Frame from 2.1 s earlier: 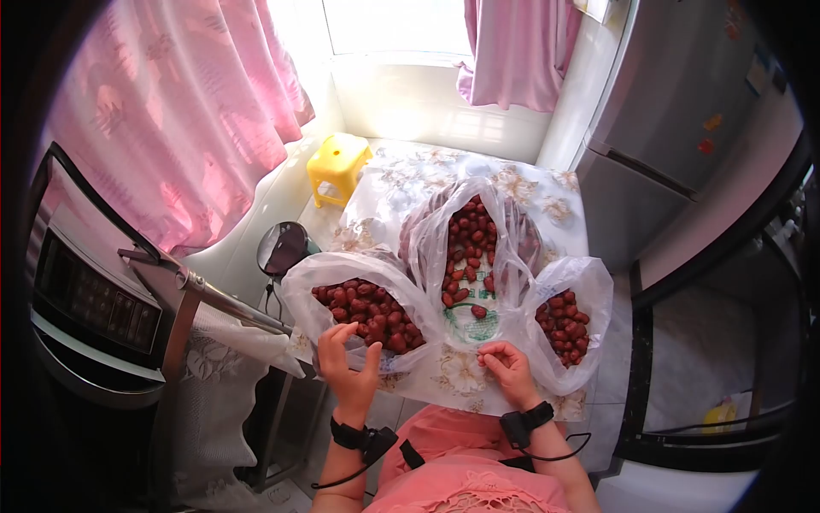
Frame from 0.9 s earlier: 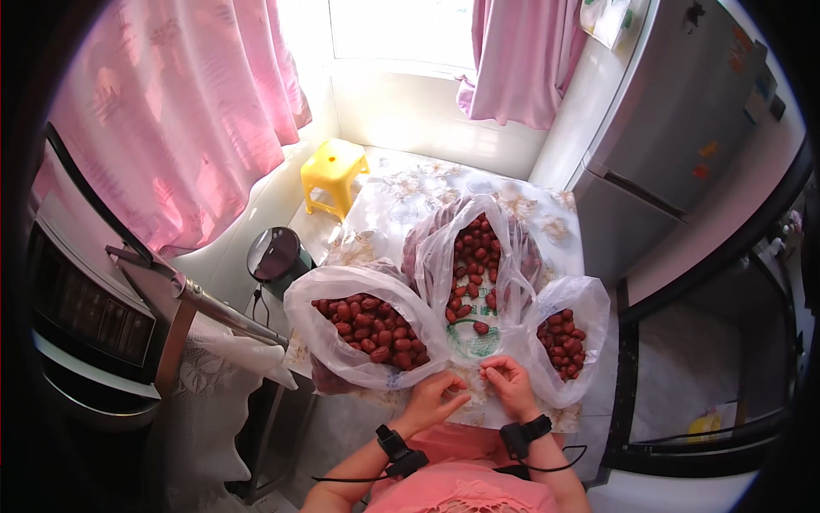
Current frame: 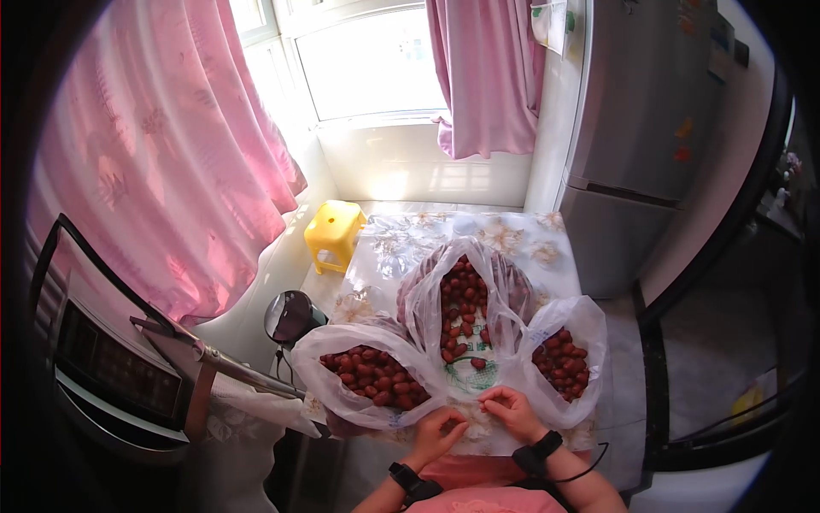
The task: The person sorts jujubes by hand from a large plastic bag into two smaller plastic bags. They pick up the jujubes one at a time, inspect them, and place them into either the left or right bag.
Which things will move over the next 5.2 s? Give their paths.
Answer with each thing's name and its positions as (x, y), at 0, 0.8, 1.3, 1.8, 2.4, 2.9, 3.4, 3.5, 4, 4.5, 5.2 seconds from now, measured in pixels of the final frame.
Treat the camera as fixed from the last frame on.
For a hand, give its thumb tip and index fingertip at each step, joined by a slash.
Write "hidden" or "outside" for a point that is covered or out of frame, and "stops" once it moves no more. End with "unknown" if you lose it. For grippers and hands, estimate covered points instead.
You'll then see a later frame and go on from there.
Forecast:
left hand: (466, 425)/(462, 420) (469, 420)/(460, 417) (490, 386)/(487, 365) (481, 345)/(465, 317) (486, 379)/(484, 356) (475, 385)/(472, 365) (463, 381)/(469, 370) (464, 382)/(471, 370) (468, 386)/(468, 378) (474, 386)/(472, 380) (548, 381)/(553, 361)

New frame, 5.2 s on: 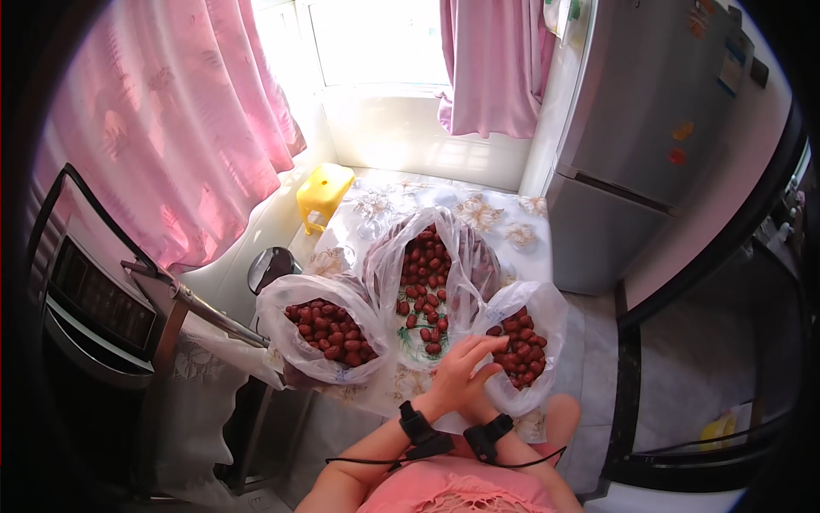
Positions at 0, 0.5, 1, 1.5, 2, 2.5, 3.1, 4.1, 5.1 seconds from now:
dark red jujube: (433, 348) (433, 348) (432, 357) (439, 364) (432, 360) hidden hidden hidden hidden
left hand: (491, 361)/(498, 341) (429, 354)/(430, 340) (432, 364)/(430, 353) (435, 369)/(435, 356) (429, 367)/(429, 358) (353, 357)/(342, 345) (334, 348)/(321, 335) (354, 345)/(353, 335) (432, 360)/(439, 345)

